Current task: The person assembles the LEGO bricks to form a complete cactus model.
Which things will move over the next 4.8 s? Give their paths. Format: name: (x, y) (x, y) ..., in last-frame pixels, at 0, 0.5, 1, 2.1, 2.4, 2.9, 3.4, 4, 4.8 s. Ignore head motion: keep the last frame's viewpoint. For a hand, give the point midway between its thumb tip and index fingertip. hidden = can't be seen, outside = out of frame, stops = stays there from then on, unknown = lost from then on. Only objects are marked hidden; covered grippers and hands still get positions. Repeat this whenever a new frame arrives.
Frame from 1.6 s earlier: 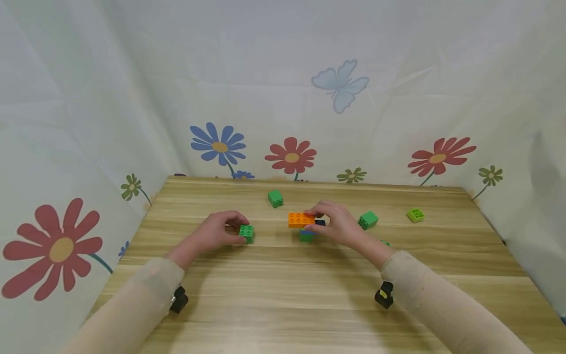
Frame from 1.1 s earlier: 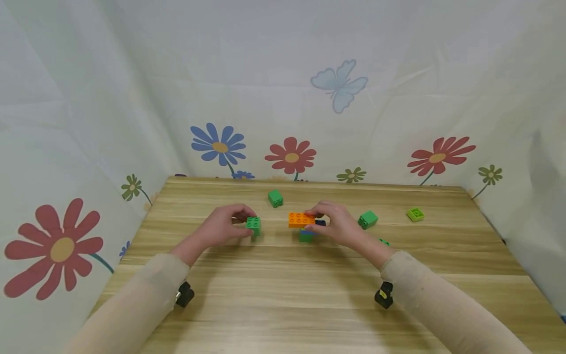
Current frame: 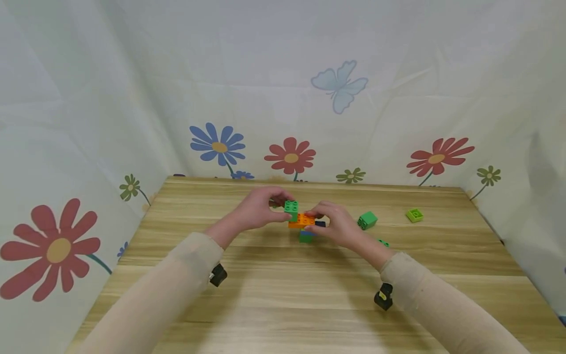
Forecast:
left hand: (288, 209) (286, 211) (286, 211) (286, 204) (281, 209) (281, 221) (287, 226) (304, 229) (303, 226)
right hand: (299, 222) (299, 222) (299, 222) (302, 223) (302, 222) (302, 222) (318, 215) (332, 216) (333, 220)

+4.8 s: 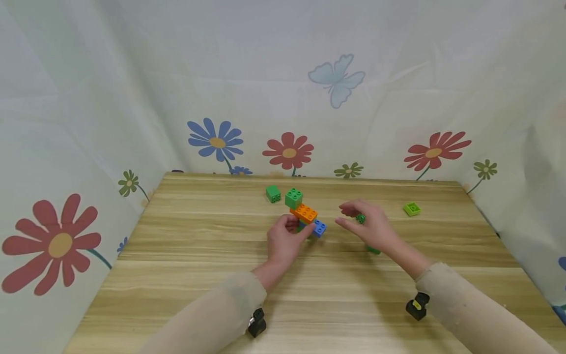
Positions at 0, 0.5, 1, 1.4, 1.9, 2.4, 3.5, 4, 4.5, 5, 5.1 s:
right hand: (331, 214) (331, 215) (334, 215) (341, 215) (344, 215) (360, 215) (369, 235) (387, 224) (403, 210) stops

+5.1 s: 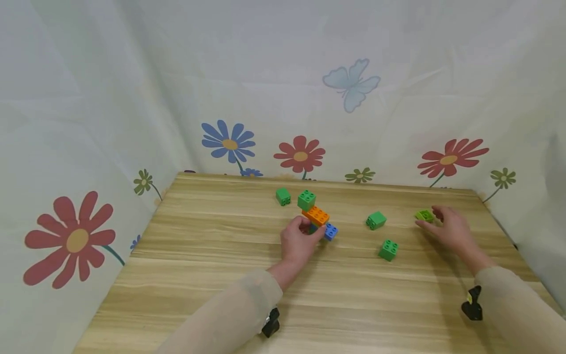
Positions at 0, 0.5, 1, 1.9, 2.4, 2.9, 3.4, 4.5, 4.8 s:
lime green flat brick: (424, 215) (424, 215) (415, 222) (407, 233) (409, 231) (412, 228) (413, 227) (405, 232) (406, 234)
right hand: (415, 214) (414, 214) (406, 220) (401, 231) (404, 228) (407, 224) (409, 222) (401, 229) (403, 228)

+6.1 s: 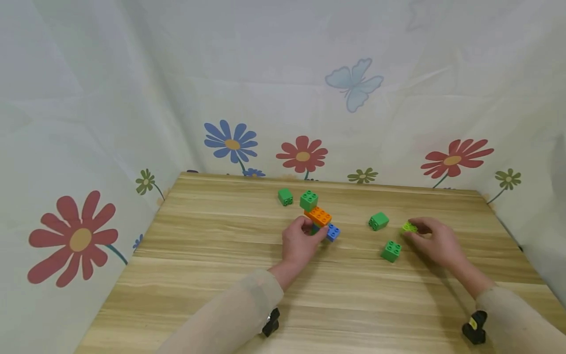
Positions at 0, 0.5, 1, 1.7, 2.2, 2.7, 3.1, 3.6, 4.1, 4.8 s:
lime green flat brick: (409, 227) (380, 220) (354, 225) (340, 228) stops
right hand: (398, 225) (372, 219) (344, 224) (332, 228) (331, 229) (331, 232) (331, 233) (337, 231) (368, 232) (381, 241)

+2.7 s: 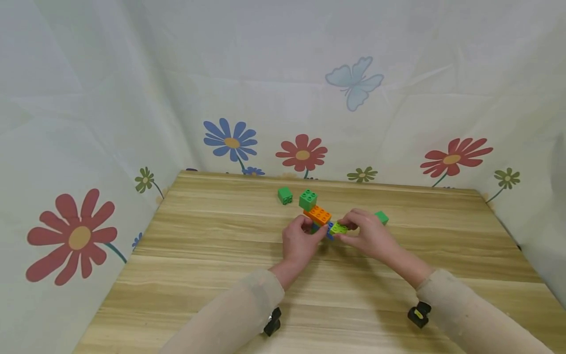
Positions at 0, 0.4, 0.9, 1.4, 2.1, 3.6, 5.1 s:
green square brick: (390, 251) (390, 251) (390, 251) (390, 251) (390, 251) (386, 243) (350, 220)
right hand: (330, 231) (330, 231) (336, 229) (367, 231) (380, 240) (379, 239) (343, 220)

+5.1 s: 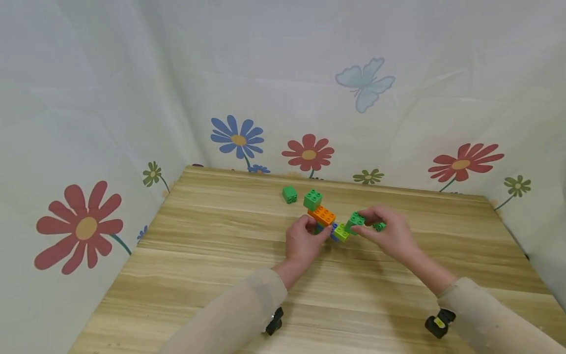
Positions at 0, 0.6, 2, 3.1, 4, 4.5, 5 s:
green square brick: (356, 222) (347, 223) stops
right hand: (348, 222) (340, 223) (340, 228) (340, 228) (364, 220) (379, 221) (377, 220)

